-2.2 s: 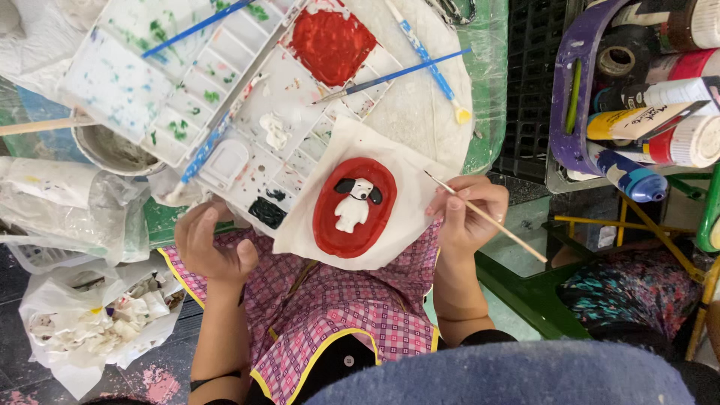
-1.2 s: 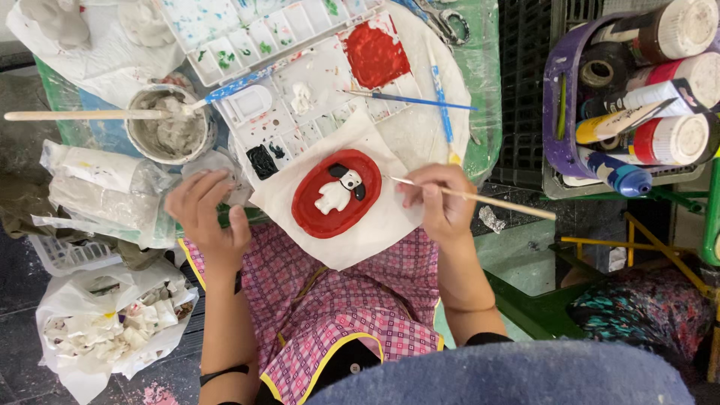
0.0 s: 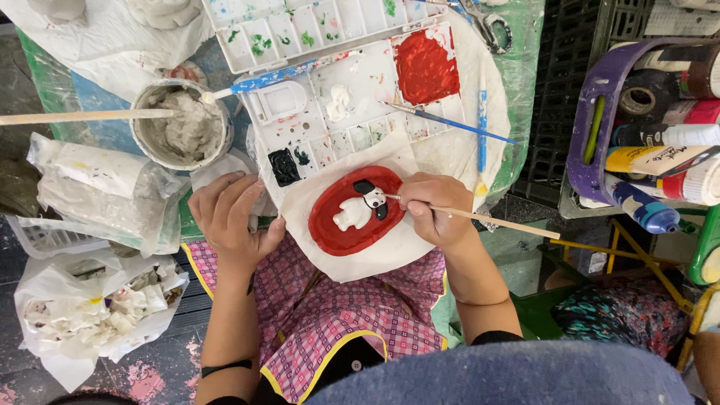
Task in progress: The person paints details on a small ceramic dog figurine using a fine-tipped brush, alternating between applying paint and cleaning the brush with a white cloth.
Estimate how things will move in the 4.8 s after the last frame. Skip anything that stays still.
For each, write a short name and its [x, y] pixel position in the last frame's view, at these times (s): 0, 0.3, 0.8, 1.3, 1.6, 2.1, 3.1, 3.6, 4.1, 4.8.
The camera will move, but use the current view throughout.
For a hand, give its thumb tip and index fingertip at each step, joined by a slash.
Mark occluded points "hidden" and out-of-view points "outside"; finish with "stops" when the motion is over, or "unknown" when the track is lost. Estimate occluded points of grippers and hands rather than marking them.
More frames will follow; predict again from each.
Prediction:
thin wooden-handled detail brush: [472, 216] [474, 218] [474, 221] [476, 219] [478, 219] [477, 219] [477, 218] [486, 218] [521, 247] [375, 286]
left hand: [285, 211]/[257, 186] [286, 210]/[258, 185] [288, 211]/[260, 186] [288, 213]/[259, 187] [288, 213]/[259, 187] [286, 214]/[258, 188] [286, 214]/[259, 189] [286, 214]/[259, 188] [240, 204]/[221, 190] [357, 273]/[362, 258]
right hand: [407, 195]/[405, 196] [408, 197]/[406, 198] [407, 201]/[407, 198] [410, 202]/[408, 199] [412, 203]/[410, 200] [411, 201]/[409, 201] [410, 201]/[408, 202] [422, 204]/[417, 198] [485, 224]/[496, 216] [350, 270]/[365, 270]

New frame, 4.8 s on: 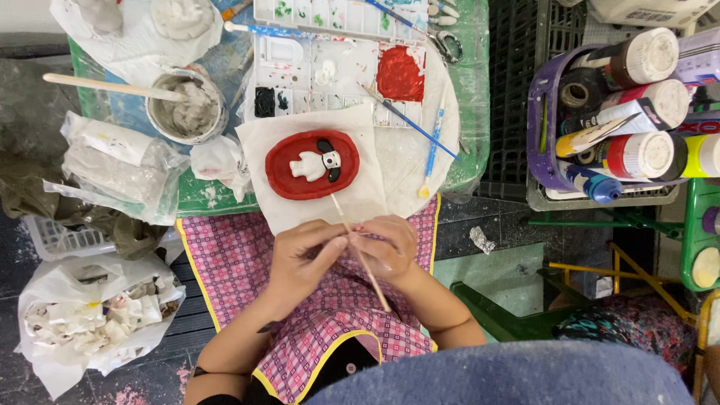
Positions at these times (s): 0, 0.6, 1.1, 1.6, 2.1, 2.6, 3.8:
thin wooden-handled detail brush: [360, 254] [209, 194] [236, 170] stops
blue fine-tipped paintbrush: [412, 124] [407, 120] [445, 87] [464, 93] [410, 77] [416, 83] [426, 179]
left hand: [344, 242]/[349, 228] [192, 178]/[201, 179] [230, 158]/[228, 155] [229, 162]/[230, 158] stops
right hand: [338, 243]/[350, 236] [416, 138]/[430, 132] [459, 123]/[455, 122] [464, 107]/[467, 97] [430, 73]/[425, 73] [421, 79]/[419, 75] [429, 172]/[418, 174]

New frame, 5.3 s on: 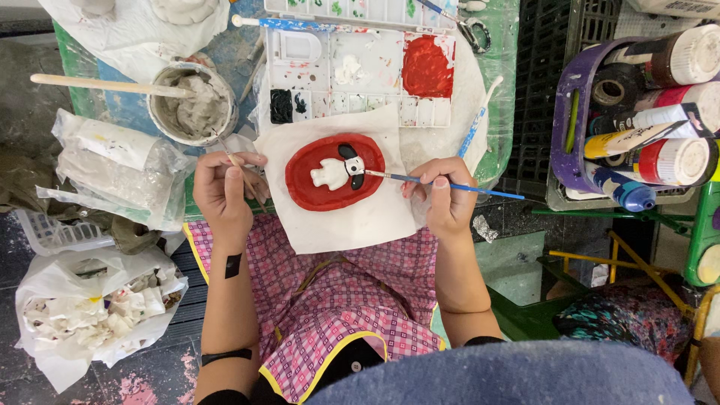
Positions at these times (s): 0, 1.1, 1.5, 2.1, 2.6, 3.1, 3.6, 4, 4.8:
blue fine-tipped paintbrush: [444, 185] [447, 185] [455, 175] [451, 163] stops
right hand: [442, 176]/[429, 177] [448, 177]/[434, 177] [461, 168]/[448, 169] [454, 151]/[436, 160] [452, 148]/[434, 159] [455, 150]/[438, 161] stops

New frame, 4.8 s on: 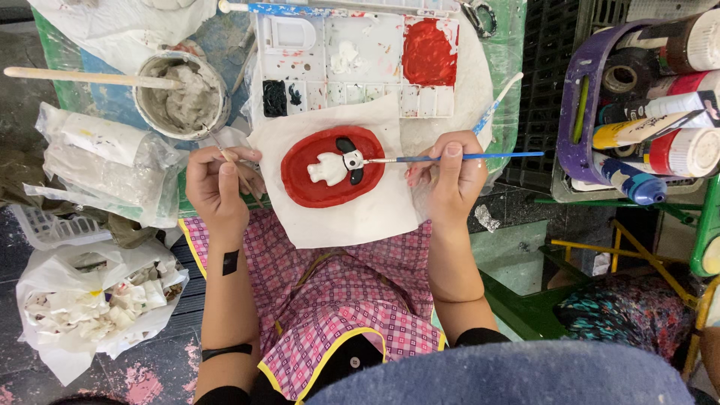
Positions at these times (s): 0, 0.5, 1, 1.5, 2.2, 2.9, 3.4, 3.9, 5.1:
thin wooden-handled detail brush: [234, 166] [182, 174] [184, 184] [158, 109] stops
blue fine-tipped paintbrush: [453, 158] [484, 177] [451, 210] [465, 199] [460, 201] [441, 202] [377, 248] [364, 251] [449, 183]
crumpled white cloth: [227, 139] [227, 139] [227, 139] [227, 139] [227, 139] [206, 203] [281, 201] [286, 206] [233, 193]
left hand: [226, 160]/[228, 156] [174, 173]/[181, 169] [203, 196]/[184, 191] [166, 128]/[151, 124] [178, 145]/[146, 140] [206, 220]/[185, 217] [270, 250]/[262, 217] [275, 239]/[219, 197] [203, 208]/[178, 189]
right hand: [457, 144]/[439, 154] [493, 180]/[486, 171] [454, 209]/[449, 201] [474, 196]/[467, 192] [470, 200]/[462, 195] [448, 200]/[440, 195] [372, 246]/[375, 236] [349, 250]/[351, 243] [448, 179]/[438, 174]

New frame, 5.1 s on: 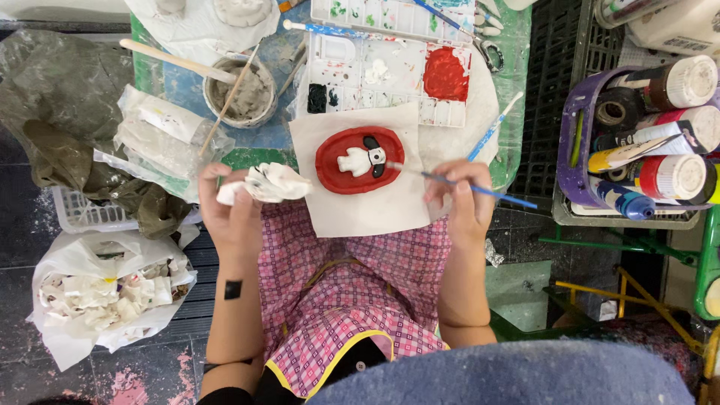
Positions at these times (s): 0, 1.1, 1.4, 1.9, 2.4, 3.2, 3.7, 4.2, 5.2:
blue fine-tipped paintbrush: [462, 186] [462, 173] [462, 173] [459, 179] [461, 178] [460, 178] [457, 206] [420, 244] [460, 185]
crumpled white cloth: [268, 185] [263, 179] [262, 180] [262, 181] [260, 180] [261, 181] [310, 219] [338, 233] [260, 197]
left hand: [246, 188]/[227, 169] [243, 174]/[239, 156] [243, 174]/[239, 157] [244, 174]/[240, 159] [243, 176]/[238, 160] [243, 176]/[240, 159] [307, 233]/[287, 207] [334, 246]/[324, 218] [244, 193]/[251, 175]
right hand: [462, 181]/[453, 178] [457, 168]/[450, 168] [456, 167]/[449, 167] [450, 173]/[443, 172] [456, 172]/[448, 172] [453, 172]/[445, 171] [463, 206]/[452, 201] [413, 244]/[407, 237] [444, 179]/[444, 174]

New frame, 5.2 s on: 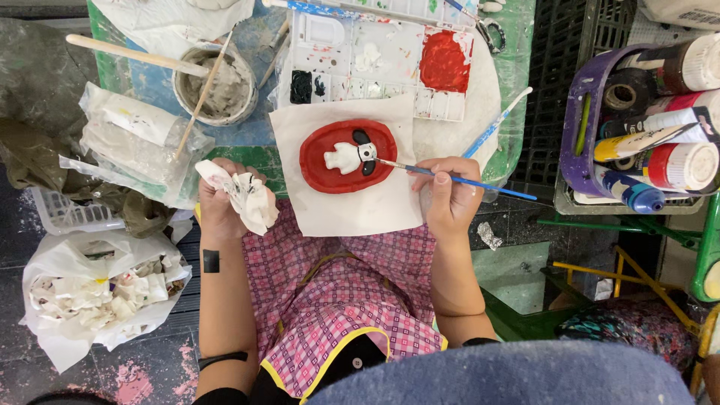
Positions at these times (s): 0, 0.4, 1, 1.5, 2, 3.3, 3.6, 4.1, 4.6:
blue fine-tipped paintbrush: [457, 179] [454, 178] [456, 178] [451, 185] [452, 184] [435, 247] [444, 244] [415, 251] [460, 190]
crumpled white cloth: [244, 196] [242, 197] [242, 199] [242, 200] [242, 200] [334, 237] [319, 237] [325, 243] [311, 236]
left hand: [226, 193]/[233, 172] [225, 198]/[231, 175] [223, 199]/[230, 175] [223, 200]/[230, 178] [222, 201]/[229, 179] [334, 238]/[322, 211] [317, 231]/[312, 208] [320, 227]/[325, 210] [307, 222]/[308, 203]
right hand: [440, 173]/[440, 167] [434, 168]/[436, 166] [444, 172]/[442, 166] [437, 176]/[433, 169] [438, 178]/[432, 172] [398, 233]/[401, 226] [422, 241]/[420, 233] [388, 240]/[389, 236] [448, 185]/[444, 183]

